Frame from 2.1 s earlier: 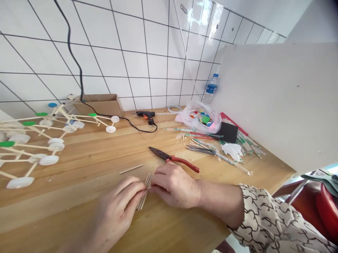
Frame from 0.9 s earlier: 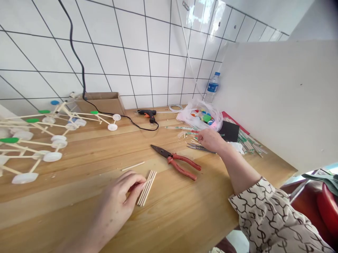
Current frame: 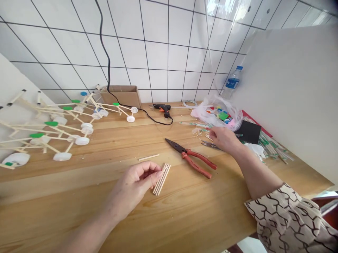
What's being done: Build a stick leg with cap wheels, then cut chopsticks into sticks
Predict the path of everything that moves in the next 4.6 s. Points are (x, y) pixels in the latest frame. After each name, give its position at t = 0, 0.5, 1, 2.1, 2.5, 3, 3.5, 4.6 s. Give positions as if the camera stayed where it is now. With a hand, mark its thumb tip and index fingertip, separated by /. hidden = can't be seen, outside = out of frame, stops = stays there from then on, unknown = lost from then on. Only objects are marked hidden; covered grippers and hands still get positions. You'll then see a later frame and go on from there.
short wooden stick piece: (161, 171) (163, 171) (164, 169) (166, 176) (168, 174) (170, 180) (170, 176) (167, 172)
short wooden stick piece: (209, 138) (194, 151) (170, 174) (168, 179) (170, 174) (184, 152) (197, 144) (197, 144)
clear plastic chopstick wrapper: (254, 165) (254, 165) (254, 165) (254, 165) (254, 165) (254, 165) hidden (224, 153)
left hand: (163, 172)/(163, 177) (164, 171)/(163, 178) (166, 171)/(166, 176) (170, 177)/(167, 181) (169, 177)/(168, 184) (171, 183)/(172, 182) (171, 181)/(168, 185) (164, 176)/(165, 176)
right hand: (213, 136)/(211, 139) (212, 137)/(211, 139) (169, 176)/(173, 180) (167, 184)/(170, 182) (166, 181)/(170, 181) (187, 151)/(186, 156) (215, 135)/(212, 136) (177, 174)/(171, 173)

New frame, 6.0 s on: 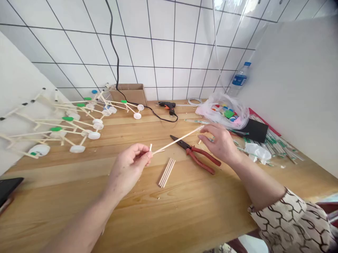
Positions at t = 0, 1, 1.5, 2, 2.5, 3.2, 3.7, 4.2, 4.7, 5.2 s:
long wooden chopstick: (177, 141) (191, 148) (196, 147) (193, 147) (192, 151) (195, 149) (195, 148) (195, 147) (191, 142) (191, 144)
short wooden stick piece: (150, 149) (171, 172) (173, 169) (174, 170) (177, 173) (177, 172) (177, 174) (175, 173) (174, 171) (177, 170)
left hand: (152, 152)/(151, 155) (174, 171)/(172, 177) (173, 170)/(171, 178) (176, 172)/(176, 176) (178, 183)/(180, 179) (176, 180)/(178, 183) (178, 178)/(175, 189) (177, 177)/(173, 187) (175, 173)/(175, 185) (178, 177)/(181, 178)
right hand: (201, 135)/(200, 134) (178, 160)/(178, 162) (176, 171)/(172, 169) (176, 165)/(176, 167) (181, 164)/(182, 163) (181, 163)/(183, 162) (178, 169)/(181, 169) (177, 167)/(178, 167) (174, 167)/(173, 172) (178, 162)/(180, 163)

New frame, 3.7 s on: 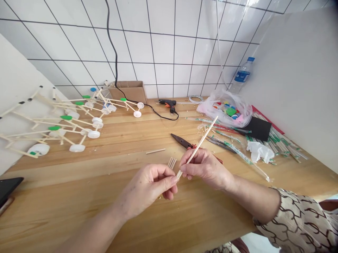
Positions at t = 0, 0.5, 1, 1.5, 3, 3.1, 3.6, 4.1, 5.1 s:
long wooden chopstick: (198, 148) (197, 147) (194, 141) (193, 144) (193, 142) (193, 143) (190, 147) (189, 150) (191, 147)
left hand: (180, 178)/(177, 190) (178, 177)/(174, 187) (177, 173)/(176, 186) (180, 177)/(183, 178) (178, 177)/(176, 187) (179, 176)/(177, 187) (176, 169)/(180, 182) (183, 180)/(184, 184) (181, 184)/(182, 186)
right hand: (180, 169)/(183, 169) (179, 167)/(180, 167) (175, 167)/(175, 172) (180, 162)/(181, 163) (178, 170)/(176, 173) (177, 169)/(177, 173) (178, 164)/(180, 168) (180, 163)/(182, 166) (179, 168)/(183, 171)

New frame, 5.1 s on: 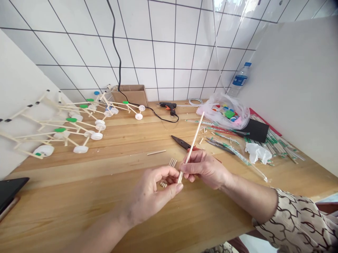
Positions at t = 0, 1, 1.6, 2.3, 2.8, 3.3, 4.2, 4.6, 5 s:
red-handled pliers: (193, 149) (193, 149) (193, 149) (192, 149) (186, 143) (183, 149) (181, 154) stops
long wooden chopstick: (191, 148) (193, 145) (192, 144) (174, 124) (155, 120) (168, 126) (176, 134) stops
short wooden stick piece: (180, 178) (177, 171) (176, 170) (167, 145) (150, 139) (161, 145) (166, 152) stops
left hand: (182, 184)/(182, 186) (180, 175)/(180, 185) (179, 172)/(180, 181) (172, 145)/(171, 151) (156, 138)/(155, 144) (164, 147)/(162, 154) (169, 152)/(169, 161) stops
right hand: (180, 167)/(183, 171) (179, 166)/(179, 170) (175, 167)/(177, 166) (201, 157)/(199, 160) (200, 155)/(192, 153) (198, 164)/(191, 161) (195, 168)/(190, 168) (195, 168)/(190, 167) (192, 171)/(191, 171)

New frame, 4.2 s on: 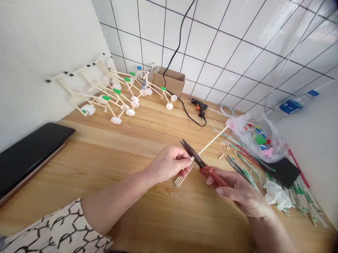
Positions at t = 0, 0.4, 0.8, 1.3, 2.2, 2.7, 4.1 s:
long wooden chopstick: (206, 146) (206, 147) (206, 147) (205, 147) (206, 147) (210, 148) (199, 151)
right hand: (217, 191)/(209, 185) (216, 191)/(209, 185) (212, 191)/(208, 188) (210, 190)/(203, 170) (209, 192)/(200, 170) (214, 193)/(204, 180) (211, 192)/(206, 186)

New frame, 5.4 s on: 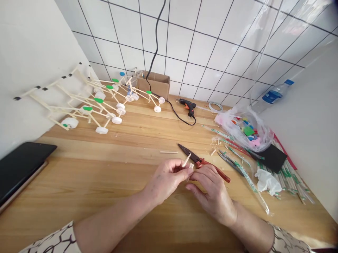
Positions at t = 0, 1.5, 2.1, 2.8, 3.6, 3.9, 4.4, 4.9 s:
long wooden chopstick: (186, 160) (186, 160) (187, 164) (204, 158) (199, 160) (199, 160) stops
left hand: (197, 168)/(190, 178) (193, 172)/(190, 179) (168, 158)/(168, 162) (191, 169)/(188, 178) (193, 174)/(188, 181) (193, 173)/(189, 181) stops
right hand: (188, 185)/(188, 181) (189, 180)/(190, 184) (191, 158)/(185, 160) (198, 163)/(194, 166) (191, 167)/(188, 168) stops

